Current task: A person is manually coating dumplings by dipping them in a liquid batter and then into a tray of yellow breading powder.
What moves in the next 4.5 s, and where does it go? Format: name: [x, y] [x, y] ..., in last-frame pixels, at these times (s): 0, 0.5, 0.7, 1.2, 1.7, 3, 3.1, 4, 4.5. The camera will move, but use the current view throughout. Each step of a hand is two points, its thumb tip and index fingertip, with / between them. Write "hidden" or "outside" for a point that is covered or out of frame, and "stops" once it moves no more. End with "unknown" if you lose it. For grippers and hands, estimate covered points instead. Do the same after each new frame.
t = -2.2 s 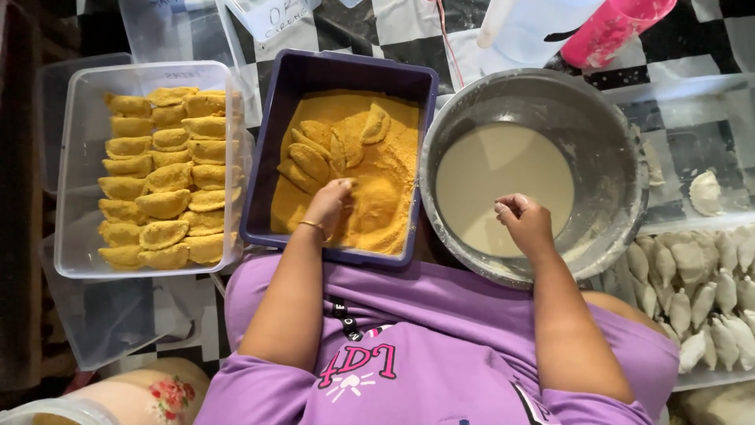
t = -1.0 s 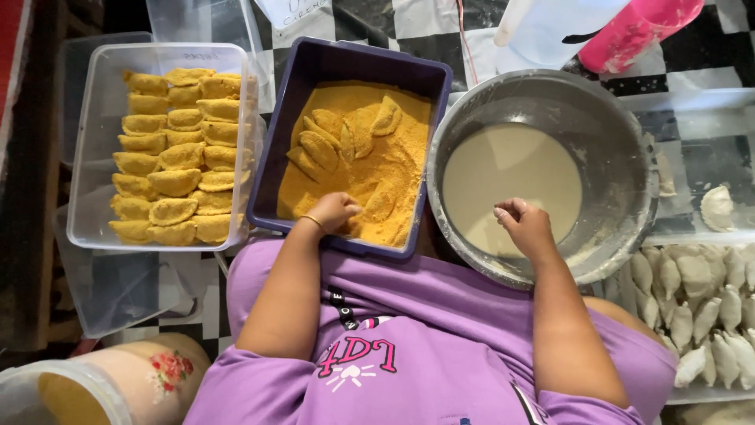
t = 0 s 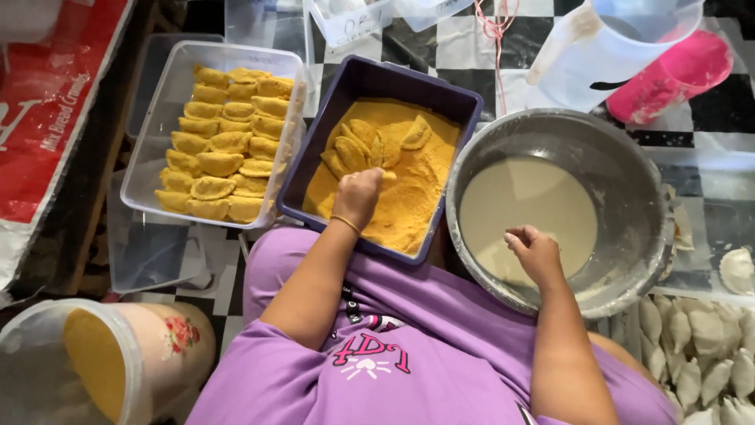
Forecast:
yellow breaded dumpling: [380, 179] [363, 179] [271, 124] [242, 118] [231, 121] stops
yellow breaded dumpling: [349, 153] [349, 153] [349, 153] [349, 153] [349, 153] [346, 133] [308, 101] [237, 102] [237, 102]
left hand: [381, 187]/[380, 182] [359, 191]/[359, 175] [277, 136]/[275, 127] [237, 132]/[257, 117] [347, 153]/[336, 152] [342, 149]/[343, 130] [305, 120]/[311, 103] [350, 138]/[360, 125] [362, 148]/[359, 143]
right hand: [508, 239]/[508, 234] [515, 243]/[514, 241] [522, 245]/[521, 243] [529, 248]/[530, 247] [516, 243]/[514, 242] [517, 247]/[516, 246] [519, 248]/[519, 246] [512, 245]/[512, 243] [504, 242]/[504, 241]

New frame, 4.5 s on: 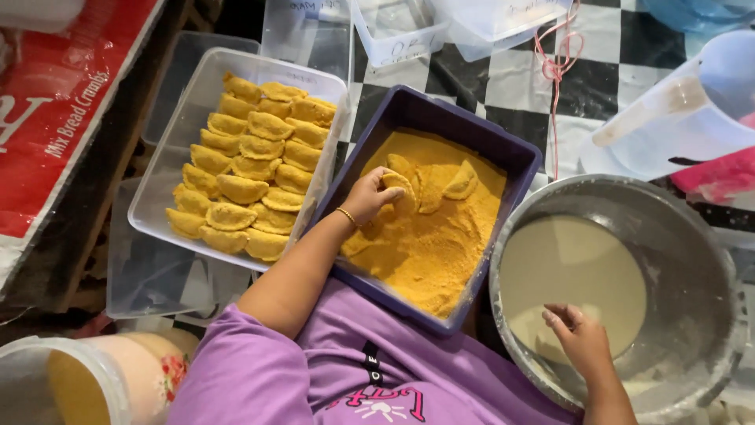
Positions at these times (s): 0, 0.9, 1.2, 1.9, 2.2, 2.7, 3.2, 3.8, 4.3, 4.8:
yellow breaded dumpling: [398, 189] [478, 258] [496, 269] [425, 245] [417, 234] [322, 121] [285, 95] [277, 102] stops
left hand: [402, 191]/[398, 185] [478, 252]/[470, 245] [498, 260]/[486, 252] [430, 256]/[420, 235] [419, 228]/[408, 215] [324, 141]/[327, 120] [275, 102]/[299, 97] [384, 178]/[385, 183] [388, 233]/[385, 207] [291, 186]/[245, 180]
right hand: [547, 315]/[545, 311] [566, 326]/[564, 291] [549, 325]/[531, 301] [577, 317]/[574, 293] [571, 314]/[571, 290] [570, 303]/[572, 288] [602, 295]/[601, 281] [573, 304]/[570, 293] [545, 321]/[557, 324] [542, 311]/[554, 300]

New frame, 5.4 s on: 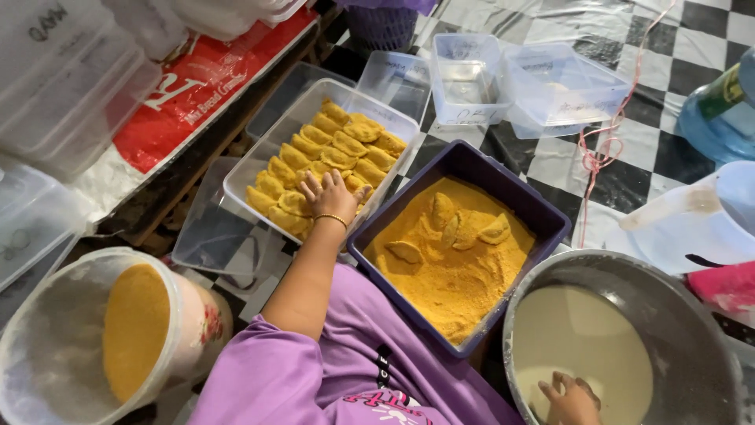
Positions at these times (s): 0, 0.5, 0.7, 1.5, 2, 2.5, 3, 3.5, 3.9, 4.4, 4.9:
yellow breaded dumpling: [403, 251] [403, 251] [403, 251] [416, 235] [375, 116] [368, 112] [367, 119] stops
yellow breaded dumpling: [441, 210] [441, 210] [441, 210] [441, 210] [441, 210] [441, 210] [443, 204] [435, 200] [437, 219] [279, 166] [264, 182]
left hand: [369, 185]/[333, 167] [381, 159]/[357, 136] [397, 160]/[388, 145] [416, 244]/[418, 237] [378, 106]/[367, 102] [362, 104]/[354, 100] [443, 193]/[430, 188] [427, 192]/[430, 193] [427, 221]/[431, 215] [291, 175]/[282, 169] [258, 199]/[268, 195]
right hand: [541, 381]/[554, 374] [545, 391]/[544, 379] [534, 379]/[547, 375] [529, 369]/[540, 359] [534, 379]/[544, 370] [537, 389]/[546, 377] [532, 377]/[539, 364] [528, 376]/[537, 364] [531, 383]/[540, 370] [543, 384]/[550, 380] [544, 383]/[553, 375]

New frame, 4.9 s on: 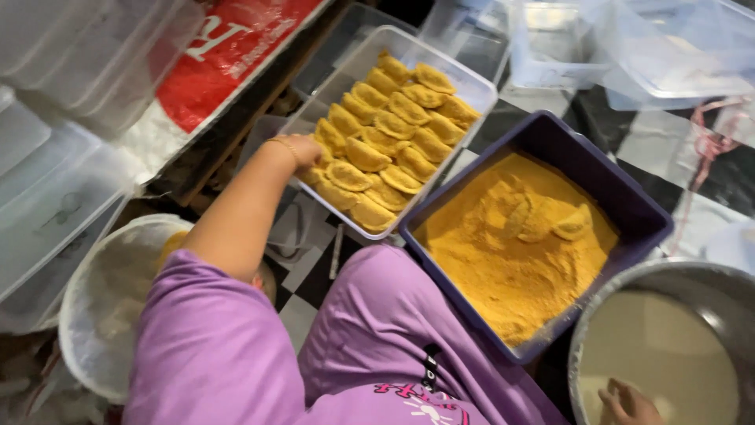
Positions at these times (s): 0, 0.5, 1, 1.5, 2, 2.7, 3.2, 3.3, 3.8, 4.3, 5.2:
yellow breaded dumpling: [319, 156] [384, 159] stops
yellow breaded dumpling: [517, 217] [515, 204] [522, 224] [401, 140] [335, 142] [359, 124] stops
yellow breaded dumpling: [534, 223] [534, 223] [534, 223] [534, 223] [534, 223] [532, 228] [524, 220] [519, 210] [346, 134] [366, 104] [366, 104]
yellow breaded dumpling: [572, 223] [572, 223] [572, 223] [572, 223] [572, 223] [572, 223] [572, 223] [572, 223] [572, 223] [572, 223] [545, 219]
left hand: [308, 169]/[318, 163] [520, 211]/[509, 202] [521, 222]/[520, 210] [397, 149]/[403, 140] [328, 153]/[332, 153] [542, 227]/[525, 220] [527, 218]/[522, 216] [530, 212]/[514, 206] [338, 129]/[344, 131] [449, 153]/[461, 142] [544, 222]/[544, 220]
right hand: [600, 389]/[610, 380] [589, 387]/[599, 375] [590, 386]/[596, 373] [599, 394]/[606, 383] [605, 391]/[612, 384] [597, 390]/[599, 375] [589, 387]/[594, 374] [589, 389]/[595, 377] [602, 393]/[610, 385] [589, 391]/[596, 380] [583, 392]/[589, 375]

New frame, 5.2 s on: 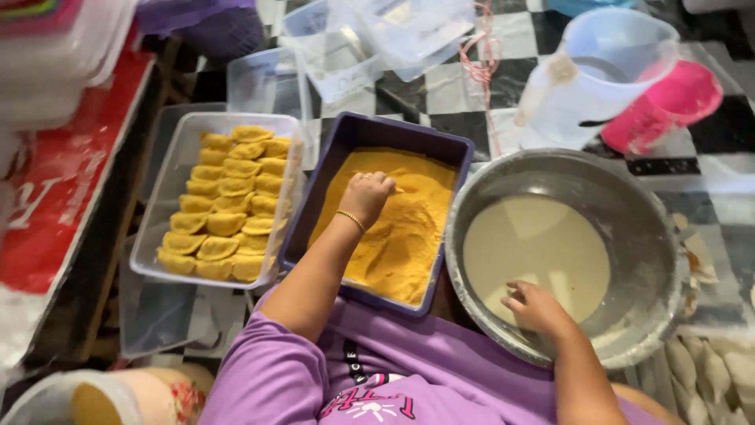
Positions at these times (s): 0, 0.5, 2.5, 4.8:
yellow breaded dumpling: [387, 187] [208, 186] hidden hidden
white uncoated dumpling: hidden hidden [754, 283] [728, 280]
left hand: [390, 189]/[390, 187] [219, 193]/[219, 180] unknown
right hand: [504, 300]/[506, 284] [521, 297]/[526, 289] [742, 278]/outside [740, 288]/[735, 282]

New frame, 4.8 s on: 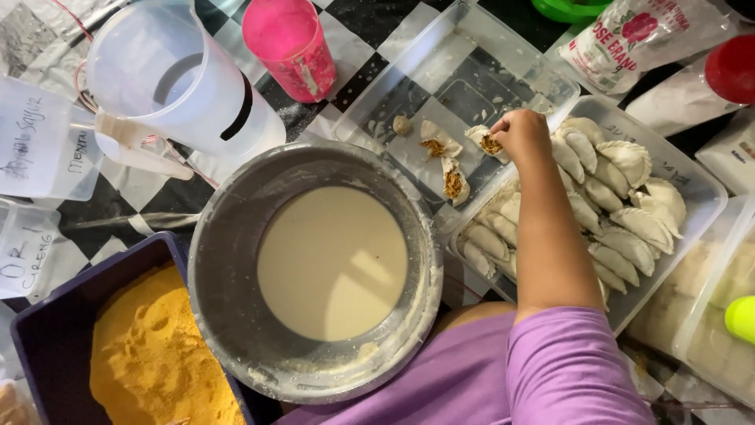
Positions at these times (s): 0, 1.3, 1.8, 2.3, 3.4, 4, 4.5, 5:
white uncoated dumpling: hidden hidden hidden hidden hidden [551, 208] [677, 279] [743, 253]
right hand: [498, 138]/[491, 135] [441, 151]/[441, 138] [450, 132]/[446, 125] [441, 144]/[434, 140] [514, 226]/[522, 190] [551, 214]/[572, 195] [693, 275]/[676, 277] outside/[754, 233]

